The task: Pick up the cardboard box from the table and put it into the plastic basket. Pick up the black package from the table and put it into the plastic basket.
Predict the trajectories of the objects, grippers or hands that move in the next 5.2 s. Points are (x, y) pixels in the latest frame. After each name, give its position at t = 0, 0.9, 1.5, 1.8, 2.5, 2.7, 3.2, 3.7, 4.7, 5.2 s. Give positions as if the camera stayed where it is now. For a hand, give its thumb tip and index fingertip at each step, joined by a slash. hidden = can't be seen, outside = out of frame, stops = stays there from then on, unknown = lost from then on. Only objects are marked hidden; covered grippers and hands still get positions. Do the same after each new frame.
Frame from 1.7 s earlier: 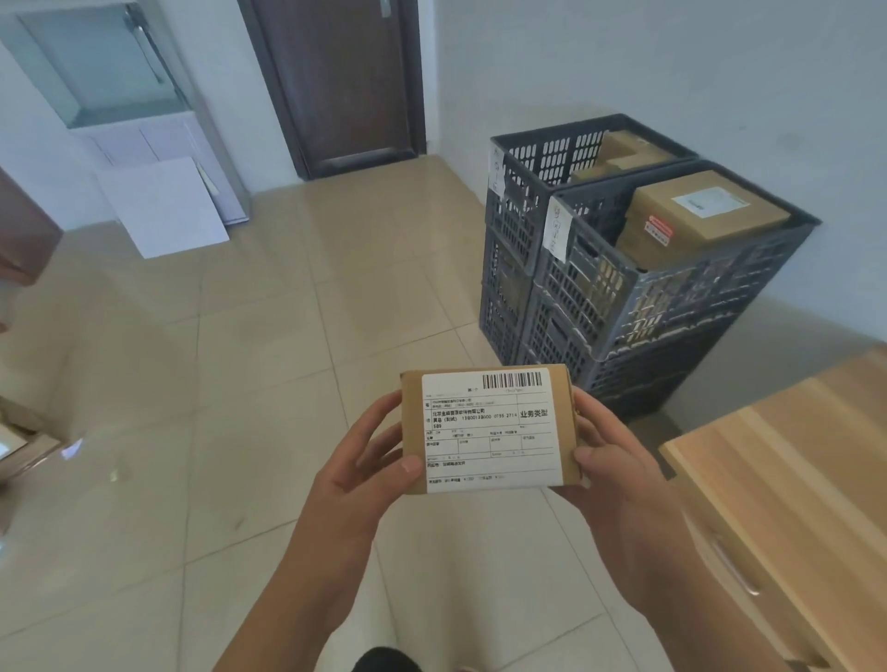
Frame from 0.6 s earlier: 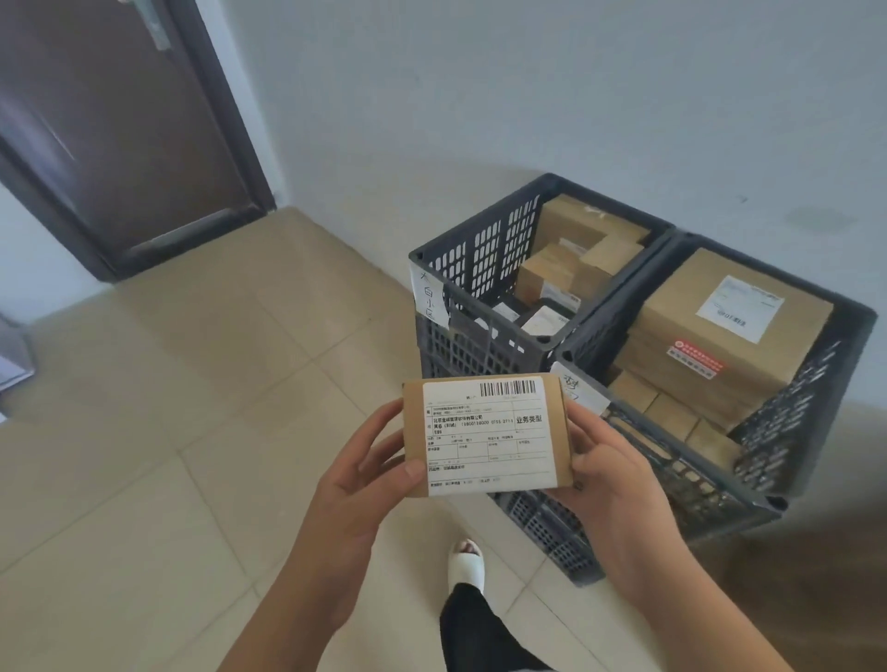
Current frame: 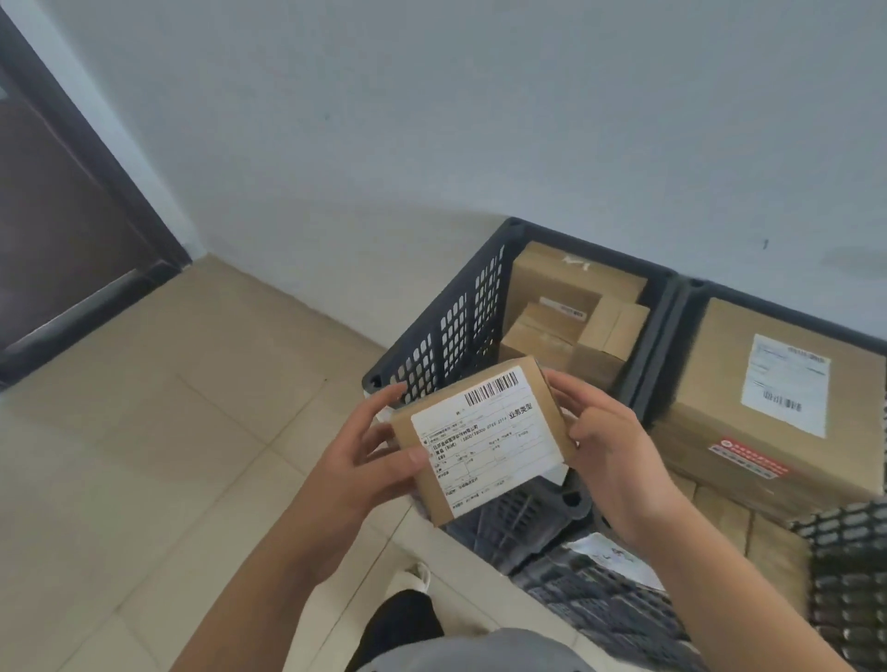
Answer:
small cardboard box with shipping label: (484, 439) (528, 292) (566, 305) (567, 304) (561, 309) (561, 309) hidden hidden hidden hidden
left hand: (429, 460)/(411, 387) (527, 326)/(525, 289) (558, 338)/(577, 299) (558, 339)/(578, 299) (583, 331)/(597, 311) (671, 418)/(693, 414) outside unknown
right hand: (570, 430)/(526, 375) (546, 410)/(607, 395) (575, 448)/(622, 412) (574, 446)/(621, 411) (598, 433)/(641, 416) (707, 528)/(733, 513) outside unknown

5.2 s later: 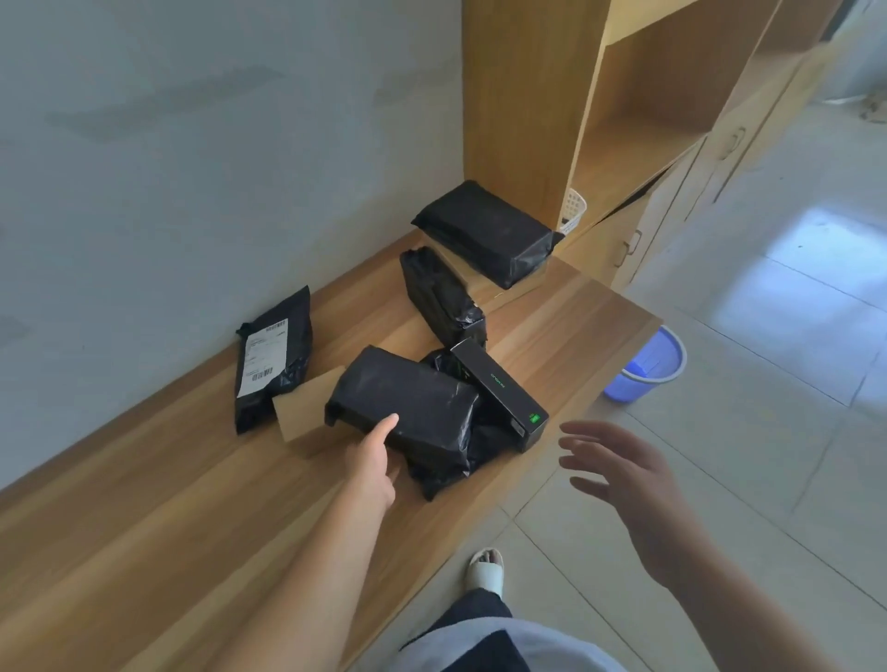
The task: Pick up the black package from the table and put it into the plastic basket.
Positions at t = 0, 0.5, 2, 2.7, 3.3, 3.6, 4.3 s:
black plastic mailer package: (406, 403) (408, 400) (536, 374) (501, 398) (544, 311) (580, 381) (628, 412)
left hand: (401, 414)/(384, 431) (405, 397)/(388, 412) (589, 395)/(551, 395) (544, 415)/(488, 431) (638, 395)/(515, 409) (651, 438)/(496, 425) (679, 457)/(610, 432)
right hand: (577, 447)/(562, 435) (540, 358)/(526, 351) (608, 392)/(602, 349) (629, 406)/(617, 346) (630, 312)/(613, 312) (642, 305)/(620, 304) (655, 317)/(639, 328)

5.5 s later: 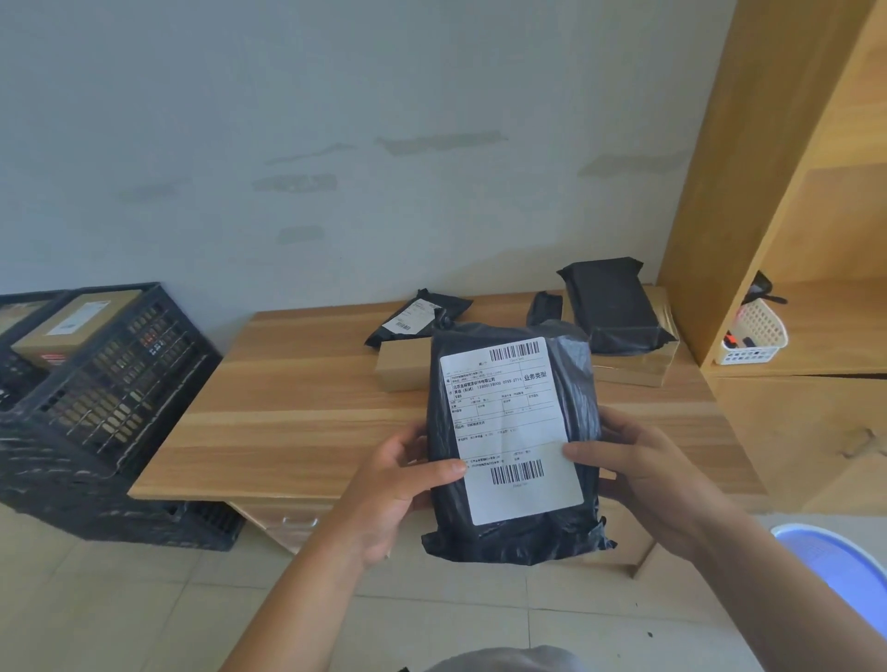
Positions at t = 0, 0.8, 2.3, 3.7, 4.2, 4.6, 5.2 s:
black plastic mailer package: (513, 441) outside outside outside outside outside outside
left hand: (469, 471)/(460, 424) outside outside outside outside outside outside
right hand: (564, 453)/(551, 416) outside outside outside outside stops

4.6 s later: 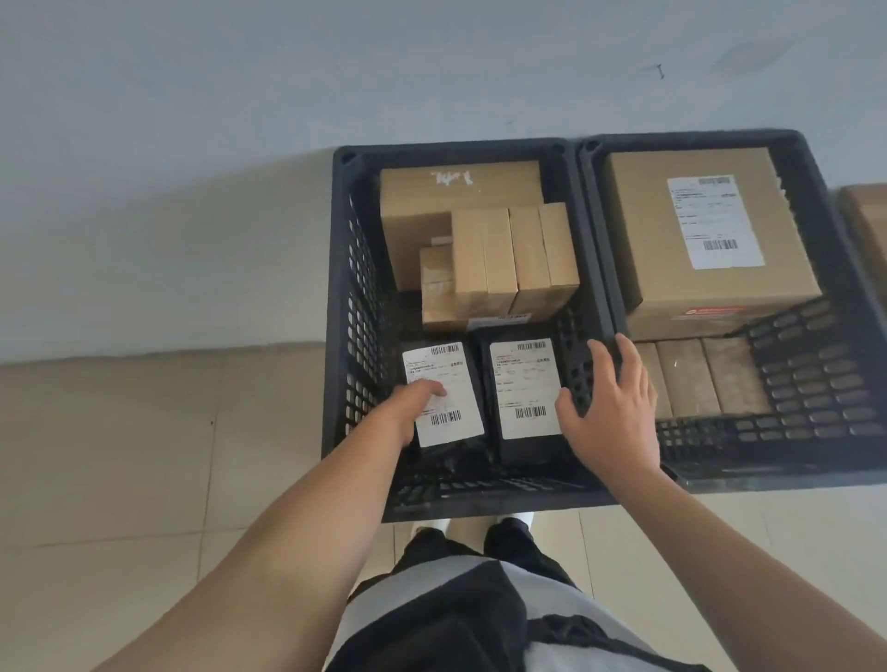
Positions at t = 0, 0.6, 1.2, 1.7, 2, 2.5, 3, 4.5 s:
left hand: (446, 399)/(433, 392) (472, 422)/(459, 342) (451, 452)/(462, 356) (447, 461)/(475, 383) (454, 459)/(475, 381) (509, 410)/(495, 375) outside outside
right hand: (560, 393)/(589, 347) (558, 393)/(591, 346) (557, 390)/(589, 346) (555, 389)/(590, 343) (556, 389)/(590, 345) (597, 394)/(630, 342) outside outside

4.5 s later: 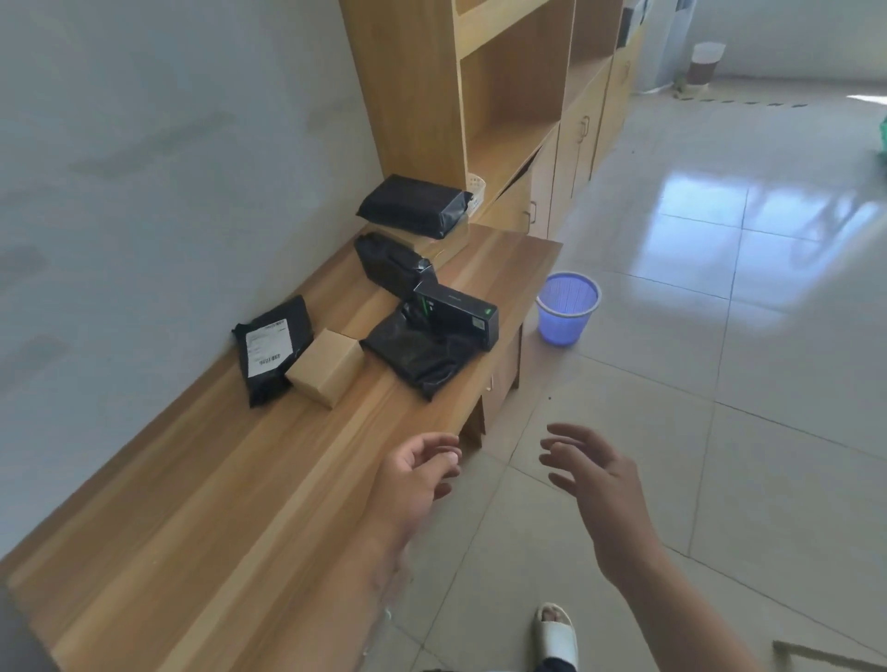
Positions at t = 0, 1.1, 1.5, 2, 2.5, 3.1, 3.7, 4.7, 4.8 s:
black box with green logo: (457, 312) (458, 311) (456, 300) (449, 237) (494, 249) (534, 248) (543, 323) outside outside
left hand: (451, 460)/(459, 445) (458, 286)/(415, 301) (442, 289)/(423, 294) (434, 224)/(387, 215) (506, 254)/(439, 258) (569, 263)/(521, 263) (595, 334)/(539, 355) outside outside
right hand: (555, 452)/(545, 434) (552, 262)/(541, 253) (517, 234)/(507, 229) (469, 218)/(452, 226) (509, 232)/(488, 234) (549, 225)/(528, 230) (553, 283)/(522, 297) (542, 643)/outside outside

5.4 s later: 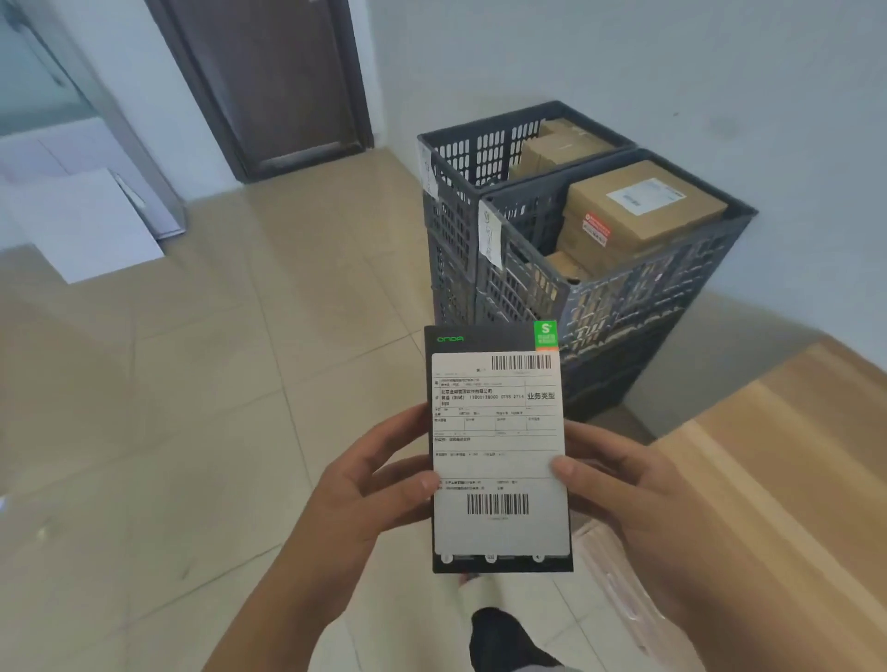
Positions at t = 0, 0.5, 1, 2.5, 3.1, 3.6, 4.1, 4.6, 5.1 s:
black box with green logo: (498, 446) (404, 237) (359, 116) (487, 81) (464, 136) (465, 168) (462, 181) stops
left hand: (432, 486)/(435, 412) (365, 259)/(359, 228) (333, 135)/(339, 111) (466, 94)/(474, 89) (486, 116)/(494, 123) (487, 118)/(494, 130) (485, 121)/(494, 128) (486, 120)/(494, 129) (481, 117)/(492, 114)
right hand: (560, 466)/(543, 426) (449, 245)/(437, 229) (393, 133)/(393, 138) (511, 88)/(522, 86) (498, 134)/(493, 139) (492, 155)/(488, 169) (480, 184)/(493, 179) (474, 180)/(496, 187) (475, 157)/(494, 167)

